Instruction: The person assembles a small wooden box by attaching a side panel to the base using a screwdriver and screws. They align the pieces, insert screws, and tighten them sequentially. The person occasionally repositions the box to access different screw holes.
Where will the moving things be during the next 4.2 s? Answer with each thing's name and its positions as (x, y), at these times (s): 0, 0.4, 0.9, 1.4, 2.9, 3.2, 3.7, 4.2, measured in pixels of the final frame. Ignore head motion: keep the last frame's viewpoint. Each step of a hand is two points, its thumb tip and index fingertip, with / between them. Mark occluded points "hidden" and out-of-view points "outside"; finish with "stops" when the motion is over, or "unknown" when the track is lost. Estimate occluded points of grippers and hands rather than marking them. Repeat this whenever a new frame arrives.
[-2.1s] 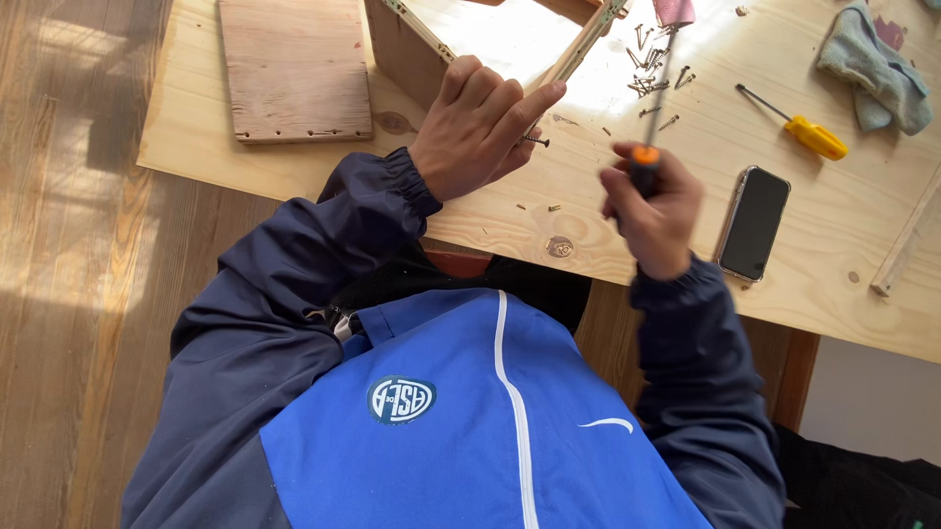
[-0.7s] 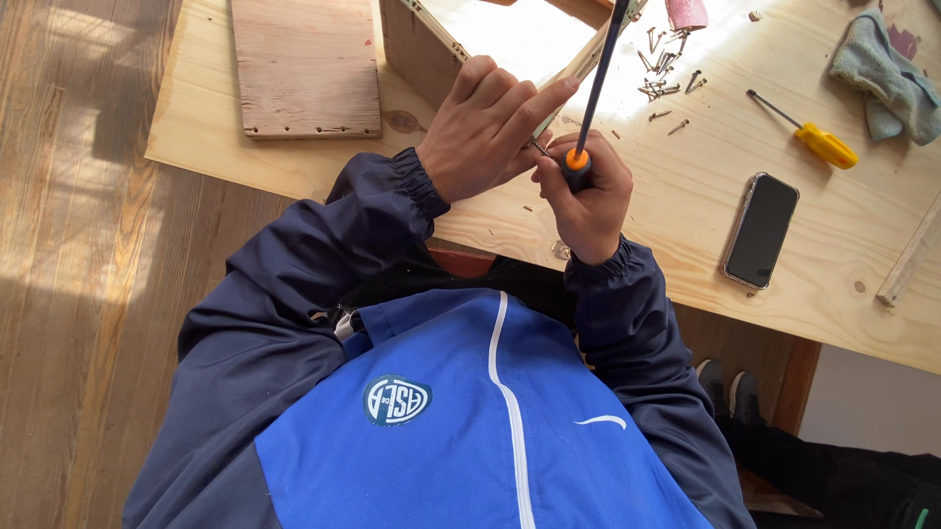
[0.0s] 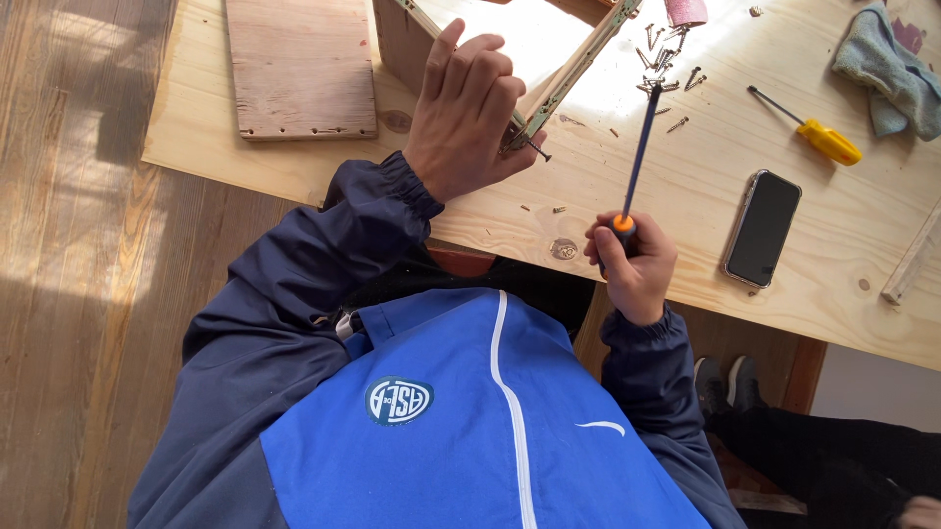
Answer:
long screwdriver with dark blue and orange handle: (628, 203) (629, 240) (637, 248) (643, 248) (663, 242) (678, 237) (656, 245) (640, 252)
right hand: (599, 228)/(599, 221) (620, 259)/(637, 238) (635, 265)/(656, 244) (638, 267)/(663, 243) (655, 252)/(694, 231) (668, 245)/(711, 221) (648, 257)/(690, 233) (645, 272)/(651, 254)

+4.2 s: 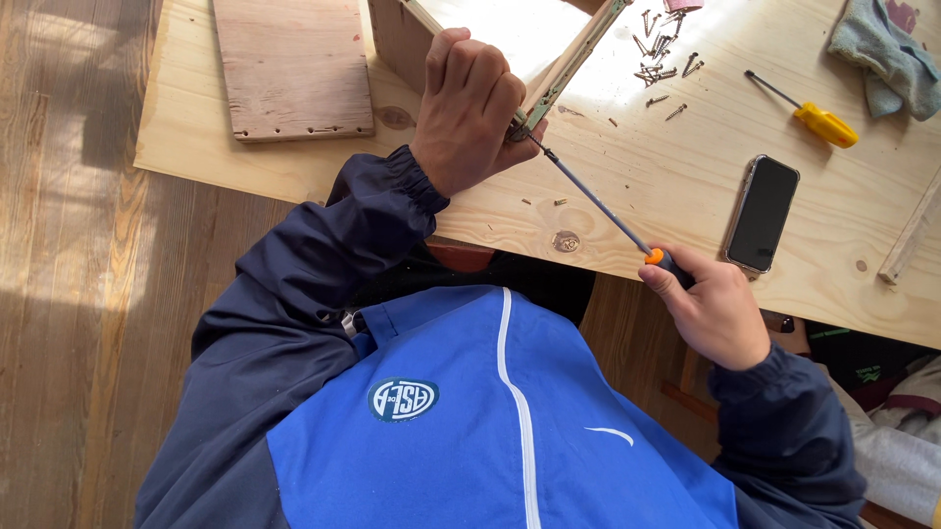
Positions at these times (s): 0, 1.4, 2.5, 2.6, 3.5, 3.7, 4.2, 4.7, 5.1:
long screwdriver with dark blue and orange handle: (641, 244) (651, 244) (638, 243) (634, 248) (642, 243) (660, 233) (641, 242) (651, 234) (655, 234)
right hand: (647, 264)/(652, 245) (655, 262)/(682, 249) (660, 262)/(661, 277) (651, 269)/(635, 285) (648, 283)/(645, 274) (663, 250)/(695, 233) (650, 276)/(640, 274) (658, 252)/(677, 238) (651, 253)/(676, 242)

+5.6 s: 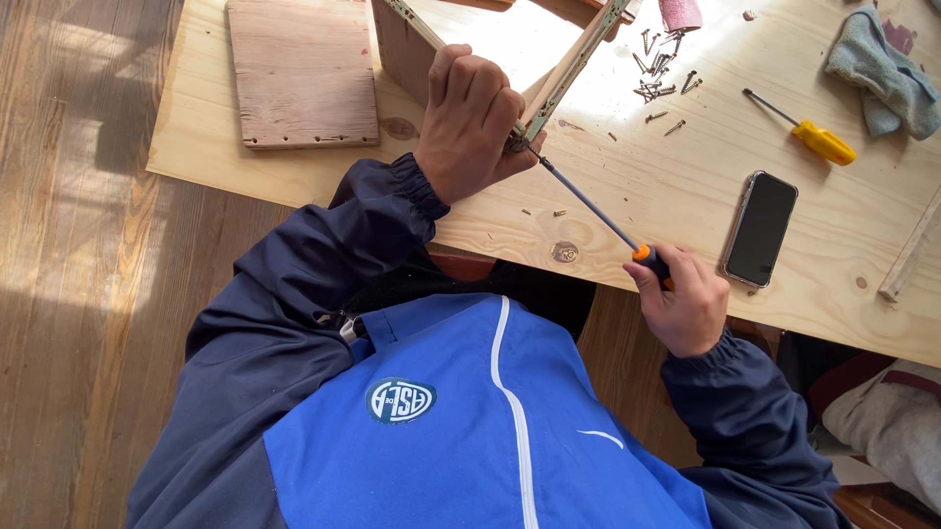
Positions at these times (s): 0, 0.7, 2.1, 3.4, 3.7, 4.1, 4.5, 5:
long screwdriver with dark blue and orange handle: (629, 242) (651, 235) (656, 229) (642, 232) (631, 240) (650, 228) (627, 250) (628, 244)
right hand: (631, 259)/(658, 245) (647, 254)/(678, 228) (645, 239)/(682, 224) (629, 270)/(645, 253) (645, 246)/(656, 241) (639, 241)/(671, 233) (636, 265)/(621, 295) (643, 255)/(635, 278)

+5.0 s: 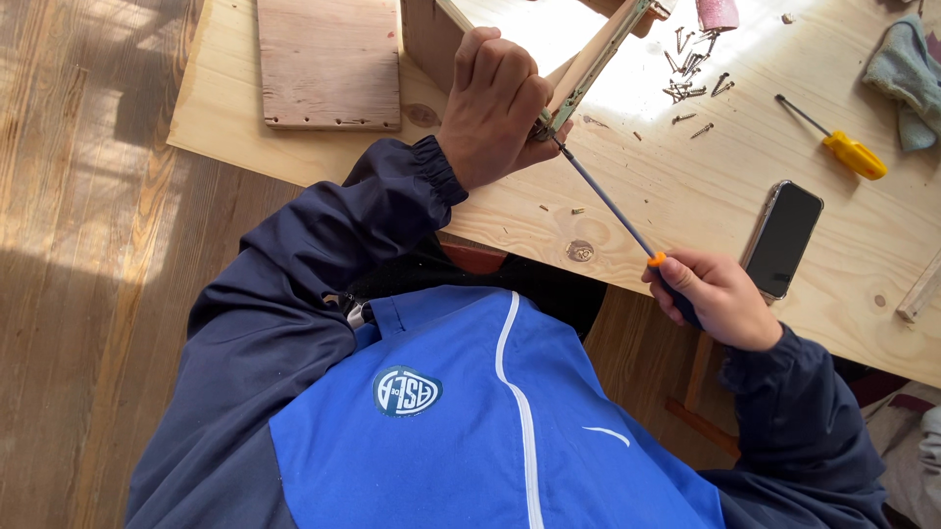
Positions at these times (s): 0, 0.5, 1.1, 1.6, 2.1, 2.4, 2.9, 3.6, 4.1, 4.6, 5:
long screwdriver with dark blue and orange handle: (647, 247) (659, 229) (646, 237) (660, 229) (665, 225) (641, 247) (662, 231) (640, 225) (634, 246) (637, 229) (641, 231)
right hand: (662, 259)/(651, 282) (662, 241)/(689, 235) (662, 246)/(671, 234) (665, 242)/(692, 227) (663, 243)/(694, 230) (655, 264)/(628, 288) (652, 246)/(694, 230) (628, 232)/(669, 227) (650, 254)/(620, 282) (646, 240)/(664, 235) (626, 261)/(645, 255)

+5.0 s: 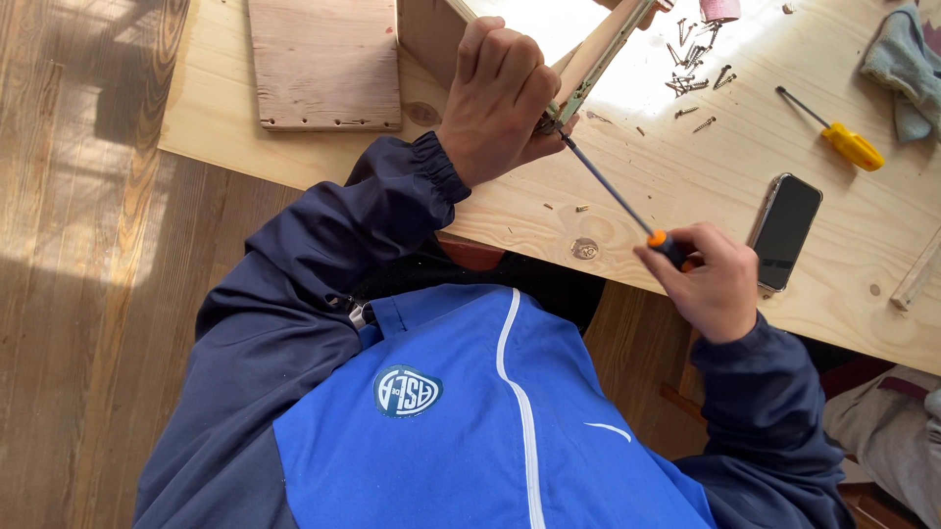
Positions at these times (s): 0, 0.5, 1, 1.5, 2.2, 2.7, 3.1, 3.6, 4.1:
long screwdriver with dark blue and orange handle: (647, 229) (643, 243) (642, 243) (660, 217) (670, 212) (659, 216) (622, 245) (646, 216) (660, 209)
left hand: (576, 115)/(541, 93) (573, 103)/(542, 87) (571, 105)/(539, 85) (571, 105)/(542, 81) (576, 105)/(542, 81) (573, 102)/(537, 79) (572, 97)/(535, 78) (569, 95)/(537, 77) (574, 108)/(534, 78)
right hand: (631, 260)/(651, 254) (660, 249)/(636, 285) (659, 247)/(658, 272) (653, 236)/(692, 215) (664, 235)/(699, 218) (643, 237)/(672, 231) (642, 252)/(610, 284) (656, 234)/(671, 218) (662, 225)/(688, 217)

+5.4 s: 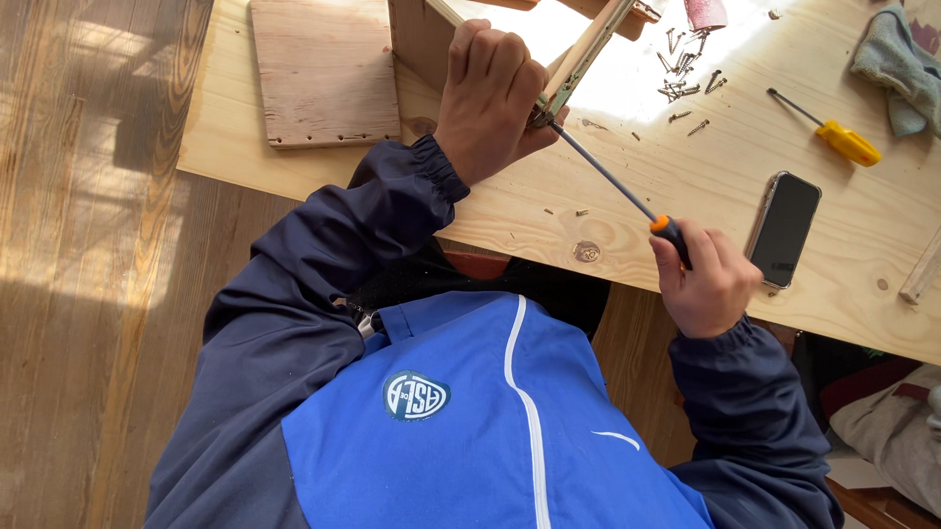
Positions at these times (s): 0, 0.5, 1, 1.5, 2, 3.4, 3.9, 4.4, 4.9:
long screwdriver with dark blue and orange handle: (648, 213) (650, 212) (644, 211) (633, 217) (622, 220) (639, 209) (625, 210) (616, 211) (614, 216)
dark metal screw: (554, 125) (554, 123) (549, 122) (546, 121) (539, 114) (545, 116) (540, 119) stops
right hand: (657, 240)/(683, 224) (655, 231)/(685, 223) (637, 246)/(657, 225) (628, 263)/(639, 232) (636, 236)/(657, 219) (647, 230)/(672, 221) (624, 231)/(652, 225) (620, 229)/(645, 230) (615, 261)/(621, 231)

